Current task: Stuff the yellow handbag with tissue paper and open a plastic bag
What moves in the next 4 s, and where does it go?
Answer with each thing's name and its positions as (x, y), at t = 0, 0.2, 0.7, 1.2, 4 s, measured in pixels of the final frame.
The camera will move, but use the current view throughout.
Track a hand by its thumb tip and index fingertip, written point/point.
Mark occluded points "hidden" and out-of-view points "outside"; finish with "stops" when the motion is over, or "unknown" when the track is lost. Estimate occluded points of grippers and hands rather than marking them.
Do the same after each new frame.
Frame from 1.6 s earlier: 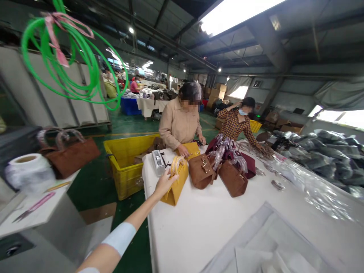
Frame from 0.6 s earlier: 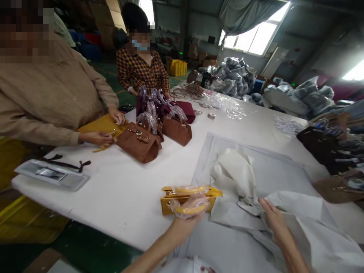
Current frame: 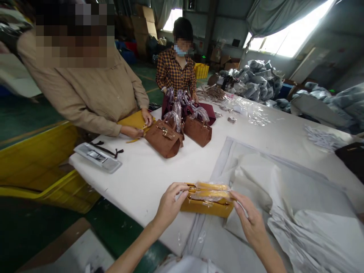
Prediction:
left hand: (186, 192)/(190, 191) (188, 193)/(190, 193) (190, 193)/(196, 189) (193, 195)/(198, 190) unknown
right hand: (236, 205)/(230, 194) (225, 205)/(224, 190) (230, 200)/(223, 196) (209, 200)/(202, 199) unknown

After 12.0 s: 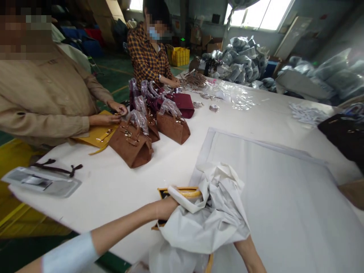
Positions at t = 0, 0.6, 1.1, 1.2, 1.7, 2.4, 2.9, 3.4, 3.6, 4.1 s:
yellow handbag: (181, 214) (189, 202) (184, 209) (186, 206) (189, 206) (192, 210) stops
crumpled white tissue paper: (206, 216) (180, 218) (188, 199) (190, 196) (192, 198) (197, 208) (196, 210) (189, 209) (193, 209) (190, 207)
left hand: (192, 198)/(194, 184) (191, 183)/(196, 177) (179, 210)/(187, 196) (178, 205)/(187, 196) (184, 207)/(189, 202) (190, 215)/(194, 212) (193, 202)/(196, 195) (174, 198)/(184, 198) (176, 210)/(184, 208) (180, 222)/(173, 223)
right hand: (228, 219)/(220, 200) (200, 213)/(195, 213) unknown

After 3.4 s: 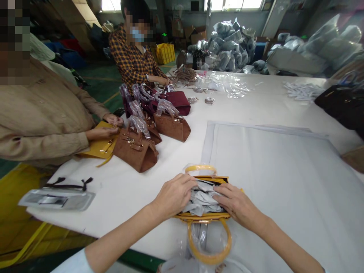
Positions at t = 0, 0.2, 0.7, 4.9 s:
yellow handbag: (204, 200) (201, 201) (198, 202) (114, 198)
crumpled white tissue paper: (202, 199) (206, 199) (202, 198) (102, 195)
flat translucent white sheet: (279, 190) (279, 190) (279, 190) (288, 206)
left hand: (187, 192)/(195, 190) (190, 203)/(197, 200) (196, 212)/(189, 215) (146, 233)/(144, 220)
right hand: (219, 201)/(212, 199) (220, 197)/(220, 200) (215, 217)/(221, 220) (223, 200)/(220, 204)

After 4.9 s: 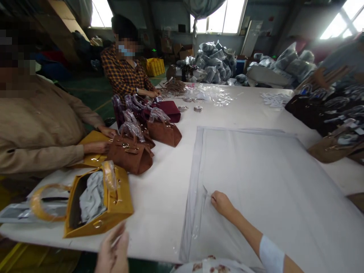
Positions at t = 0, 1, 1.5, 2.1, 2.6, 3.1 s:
flat translucent white sheet: (270, 197) (284, 193) (282, 193) (283, 197) (294, 201) (294, 199)
left hand: (140, 231)/(138, 222) (225, 191)/(222, 194) (220, 194)/(219, 197) (220, 194)/(218, 198) (207, 196)/(203, 201) (237, 192)/(235, 195)
right hand: (214, 199)/(211, 204) (228, 196)/(229, 202) (228, 197)/(225, 202) (223, 189)/(223, 193) (243, 187)/(238, 191) (244, 189)/(239, 194)

